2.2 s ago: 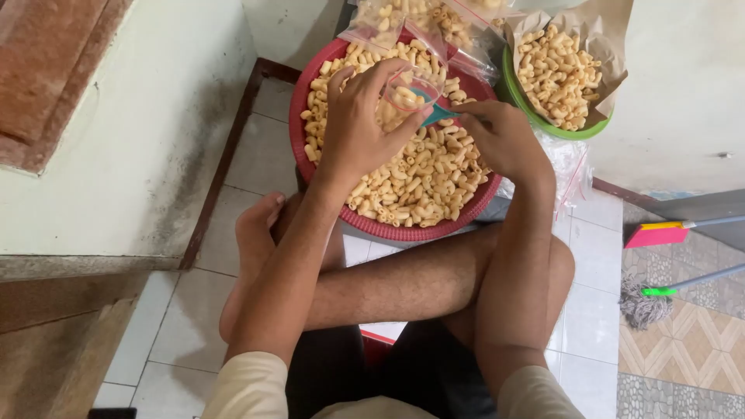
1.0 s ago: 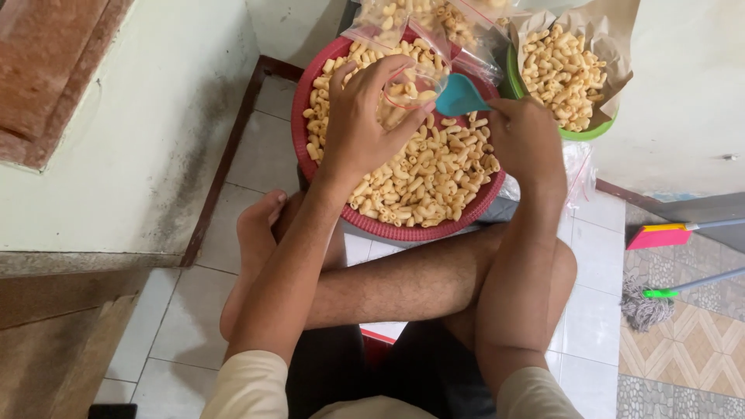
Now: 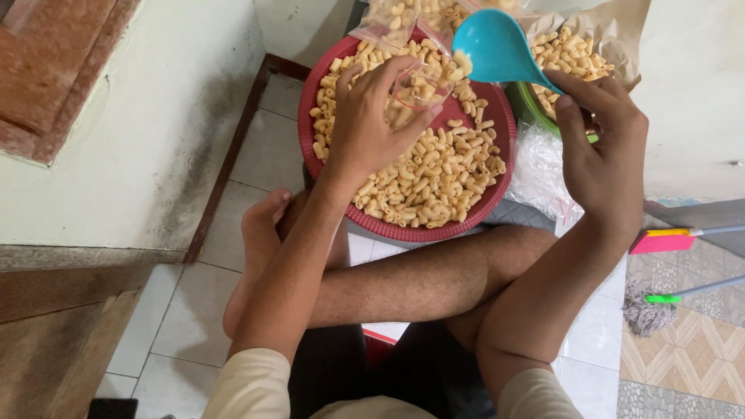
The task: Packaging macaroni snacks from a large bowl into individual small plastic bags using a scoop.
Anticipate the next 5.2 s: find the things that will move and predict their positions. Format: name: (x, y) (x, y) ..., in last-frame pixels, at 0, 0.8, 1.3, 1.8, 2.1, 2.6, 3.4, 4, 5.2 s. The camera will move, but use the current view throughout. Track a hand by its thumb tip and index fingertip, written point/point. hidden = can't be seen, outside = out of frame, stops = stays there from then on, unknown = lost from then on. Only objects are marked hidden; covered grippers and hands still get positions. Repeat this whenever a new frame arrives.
teal plastic scoop: (498, 51) (467, 99) (491, 46) (449, 114) (463, 98) (493, 41) (449, 114) (492, 44) (506, 122)
small clear zip bag: (417, 94) (412, 96) (418, 93) (418, 91) (412, 95) (417, 91) (413, 89) (417, 92) (441, 98)
left hand: (433, 110)/(417, 65) (434, 108)/(416, 67) (434, 110)/(415, 65) (436, 107)/(417, 65) (434, 106)/(415, 63) (429, 107)/(413, 63) (433, 106)/(412, 60) (428, 110)/(411, 62) (463, 138)/(435, 71)
right hand: (561, 99)/(547, 73) (528, 118)/(511, 105) (558, 96)/(547, 70) (476, 127)/(466, 111) (522, 118)/(503, 106) (557, 98)/(547, 66) (499, 124)/(480, 114) (562, 96)/(549, 66) (423, 161)/(426, 144)

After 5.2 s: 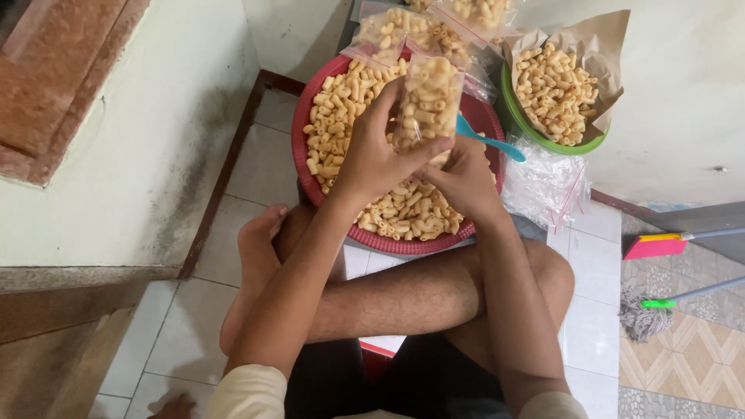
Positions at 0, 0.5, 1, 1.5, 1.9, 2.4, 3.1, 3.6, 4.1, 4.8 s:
small clear zip bag: (427, 107) (430, 114) (437, 123) (436, 138) (438, 145) (439, 155) (441, 143) (452, 146) (457, 165) (455, 165)
left hand: (449, 145)/(421, 82) (441, 130)/(427, 108) (441, 135)/(428, 130) (439, 129)/(418, 130) (439, 127)/(432, 132) (432, 126)/(429, 149) (424, 121)/(426, 118) (433, 116)/(433, 117) (455, 145)/(453, 147) (451, 141)/(443, 141)
right hand: (412, 168)/(414, 152) (449, 141)/(439, 149) (452, 133)/(443, 137) (463, 130)/(444, 147) (458, 129)/(451, 148) (468, 130)/(453, 154) (464, 128)/(454, 153) (474, 129)/(487, 111) (460, 148)/(464, 145) (472, 148)/(478, 151)

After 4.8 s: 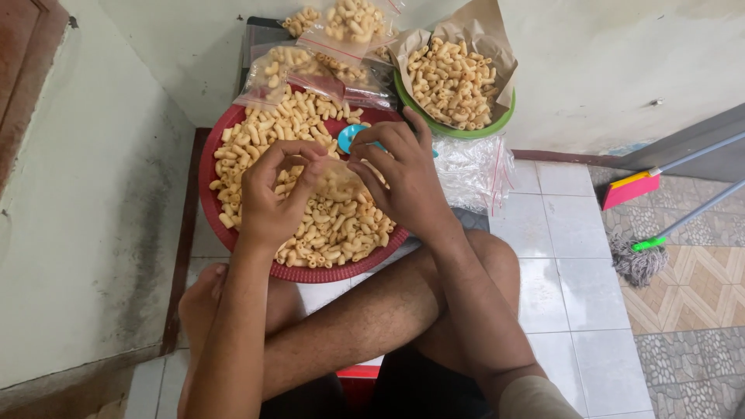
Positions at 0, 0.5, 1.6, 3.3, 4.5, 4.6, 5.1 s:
left hand: (323, 160)/(320, 161) (321, 157)/(324, 161) (305, 147)/(307, 152) unknown
right hand: (346, 160)/(354, 160) (353, 159)/(361, 158) (363, 146)/(366, 144) (470, 151)/(473, 149) (529, 136)/(535, 133) (540, 136)/(545, 135) (501, 138)/(512, 133)

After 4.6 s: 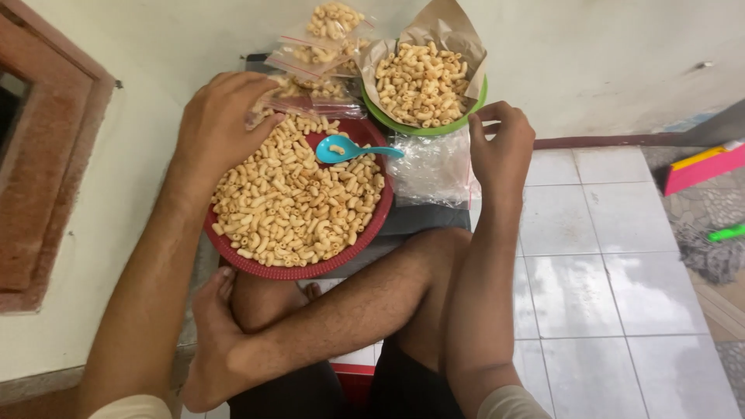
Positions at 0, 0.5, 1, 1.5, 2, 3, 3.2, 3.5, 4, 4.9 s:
small clear zip bag: hidden hidden (441, 139) (462, 139) (434, 133) (348, 160) (349, 151) (351, 151) (354, 163) (340, 164)
left hand: (273, 115)/(272, 79) (255, 171)/(246, 156) (283, 171)/(271, 152) (308, 158)/(300, 142) (315, 162)/(312, 147) (329, 174)/(335, 165) (330, 174)/(336, 163) (333, 176)/(338, 163) (342, 181)/(346, 168) (295, 161)/(302, 162)
right hand: (471, 120)/(476, 119) (454, 128)/(465, 123) (447, 118)/(459, 112) (467, 124)/(477, 119) (429, 111)/(439, 112) (354, 164)/(353, 157) (355, 168)/(347, 158) (358, 168)/(347, 156) (364, 167)/(354, 163) (382, 169)/(389, 133)

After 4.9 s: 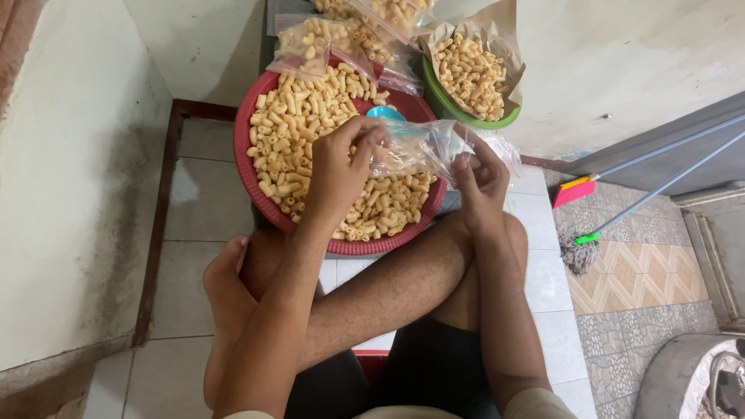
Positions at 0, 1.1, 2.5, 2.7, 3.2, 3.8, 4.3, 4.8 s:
teal plastic scoop: (388, 118) (388, 118) (407, 130) (407, 130) (411, 123) (419, 118) (412, 118) (407, 136)
small clear zip bag: (419, 148) (407, 136) (381, 134) (389, 136) (377, 130) stops
left hand: (380, 133)/(385, 136) (358, 115)/(368, 130) (393, 160)/(403, 114) (396, 159)/(397, 109) (395, 153)/(377, 94) (389, 149)/(373, 91) stops
right hand: (460, 163)/(462, 129) (434, 177)/(470, 120) (435, 146)/(434, 120) (432, 150)/(428, 134) (441, 142)/(438, 121) (446, 138)/(442, 121) (438, 136)/(435, 119) (437, 150)/(423, 133)

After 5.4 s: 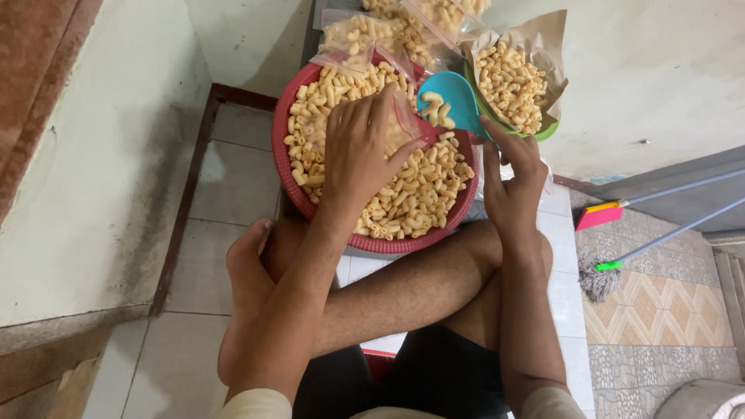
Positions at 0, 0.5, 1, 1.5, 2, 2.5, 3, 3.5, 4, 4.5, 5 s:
teal plastic scoop: (454, 102) (462, 91) (425, 146) (449, 94) (470, 109) (425, 124) (452, 88) (424, 122) (455, 93) (464, 92) (461, 112)
right hand: (489, 142)/(479, 116) (491, 138)/(489, 109) (450, 159)/(439, 141) (484, 143)/(479, 114) (491, 146)/(489, 121) (463, 152)/(451, 133) (495, 142)/(489, 109) (459, 152)/(445, 135) (492, 139)/(482, 112) (499, 137)/(495, 110) (488, 143)/(480, 118)

